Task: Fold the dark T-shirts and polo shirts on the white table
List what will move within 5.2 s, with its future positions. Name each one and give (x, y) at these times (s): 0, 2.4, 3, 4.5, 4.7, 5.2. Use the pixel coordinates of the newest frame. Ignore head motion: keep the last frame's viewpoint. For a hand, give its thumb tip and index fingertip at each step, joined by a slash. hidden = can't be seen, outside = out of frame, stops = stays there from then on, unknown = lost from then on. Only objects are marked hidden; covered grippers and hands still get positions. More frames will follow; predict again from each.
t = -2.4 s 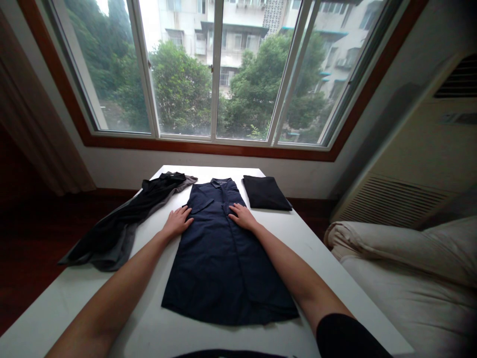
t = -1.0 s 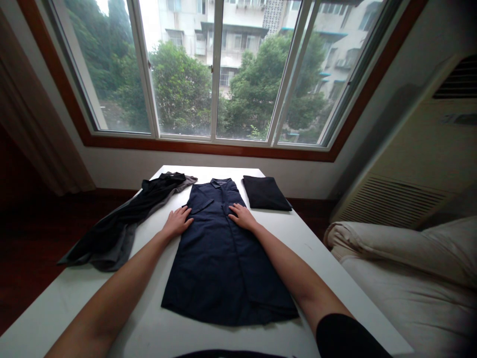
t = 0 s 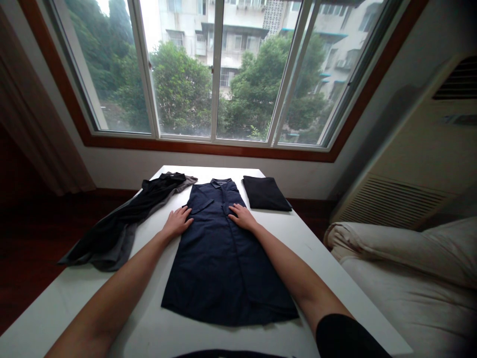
navy blue collared shirt: (220, 243) (224, 239) (233, 240) stops
right hand: (229, 216)/(229, 207) (182, 300)/(190, 293) (217, 298)/(208, 286) (246, 292)/(241, 299) (246, 306)/(237, 290) (243, 307)/(241, 300)

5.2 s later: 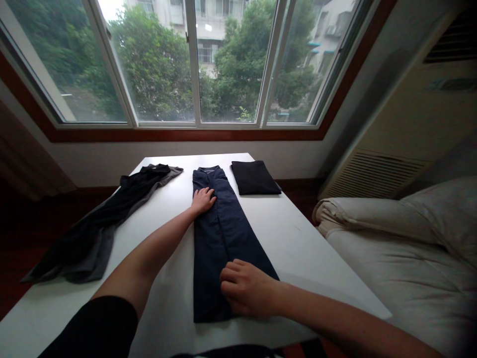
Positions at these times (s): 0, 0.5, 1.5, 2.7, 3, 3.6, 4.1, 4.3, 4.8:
navy blue collared shirt: (224, 232) (223, 231) (223, 233) (222, 237) (222, 241) (217, 319) (219, 258) (214, 253) (212, 237)
left hand: (216, 197)/(214, 190) (216, 197)/(214, 190) (217, 282)/(233, 257) (207, 296)/(220, 282) (201, 295)/(219, 290) outside (189, 198)/(191, 204) (188, 205)/(188, 210) (187, 196)/(189, 199)
right hand: (228, 303)/(227, 295) (199, 299)/(203, 297) (275, 275)/(259, 252) (265, 283)/(253, 279) (276, 290)/(261, 290) outside (246, 203)/(243, 202) (231, 206)/(237, 207) (233, 196)/(235, 199)

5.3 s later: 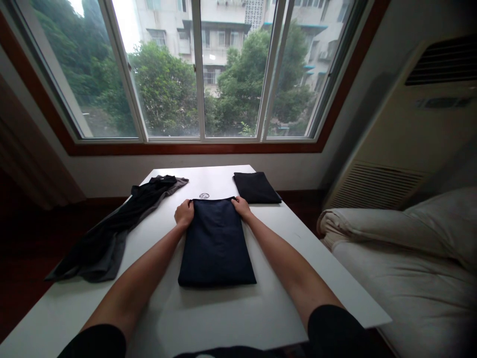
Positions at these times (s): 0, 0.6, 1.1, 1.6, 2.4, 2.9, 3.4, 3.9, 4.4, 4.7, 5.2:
navy blue collared shirt: (216, 241) (216, 242) (215, 240) (212, 242) (211, 241) (211, 234) (227, 239) (255, 164) (261, 187) stops
left hand: (192, 201)/(192, 204) (213, 225)/(212, 214) (207, 222)/(203, 210) (207, 278)/(215, 247) (181, 275)/(195, 273) (184, 257)/(189, 258) (187, 191)/(187, 202) (234, 119)/(232, 131) (249, 198)/(252, 197) (244, 211)/(247, 203) (186, 204)/(187, 197)
right hand: (233, 200)/(232, 203) (225, 214)/(223, 210) (227, 225)/(228, 213) (221, 286)/(217, 254) (250, 275)/(234, 266) (245, 261)/(235, 257) (278, 205)/(274, 207) (278, 127)/(279, 130) (282, 195)/(279, 196) (268, 193)/(266, 190) (243, 196)/(244, 194)

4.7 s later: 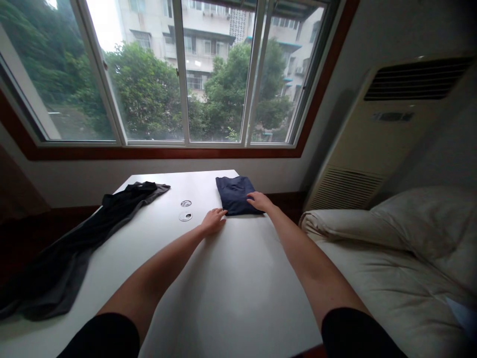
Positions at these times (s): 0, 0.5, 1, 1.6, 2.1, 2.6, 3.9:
black polo shirt with striped sleeve: (88, 231) (88, 231) (67, 236) (176, 270) (176, 261) (175, 262) (158, 254)
left hand: (225, 221)/(228, 212) (162, 217)/(164, 208) (106, 215)/(105, 214) (191, 261)/(201, 254) (158, 232)/(153, 221) (152, 228)/(156, 217) (140, 211)/(138, 210)
right hand: (248, 201)/(247, 197) (224, 205)/(225, 202) (202, 210)/(199, 211) (203, 212)/(201, 214) (204, 221)/(204, 218) (207, 212)/(209, 214) (200, 200)/(200, 199)

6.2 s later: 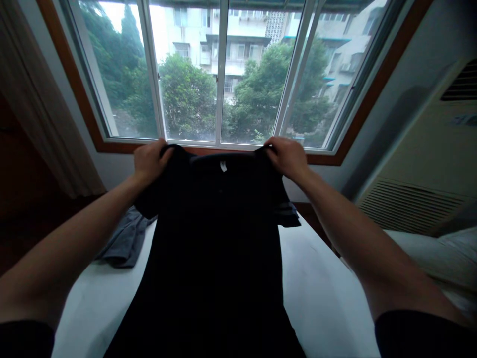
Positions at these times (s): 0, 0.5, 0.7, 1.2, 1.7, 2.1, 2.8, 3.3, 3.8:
black polo shirt with striped sleeve: (216, 254) (210, 272) (210, 266) (213, 256) (209, 261) (210, 256) (208, 244) (209, 251) (207, 251)
left hand: (172, 148)/(166, 149) (186, 204)/(185, 205) (188, 198)/(185, 198) (198, 197)/(196, 195) (191, 210)/(187, 203) (191, 206)/(188, 200) (262, 279)/(266, 256) (269, 298)/(276, 271) (267, 300)/(275, 275)
right hand: (266, 149)/(265, 147) (243, 203)/(241, 202) (240, 198)/(240, 199) (233, 197)/(232, 196) (225, 211)/(227, 204) (228, 205)/(228, 202) (257, 208)/(260, 210) (263, 199)/(264, 198) (266, 196)/(266, 200)

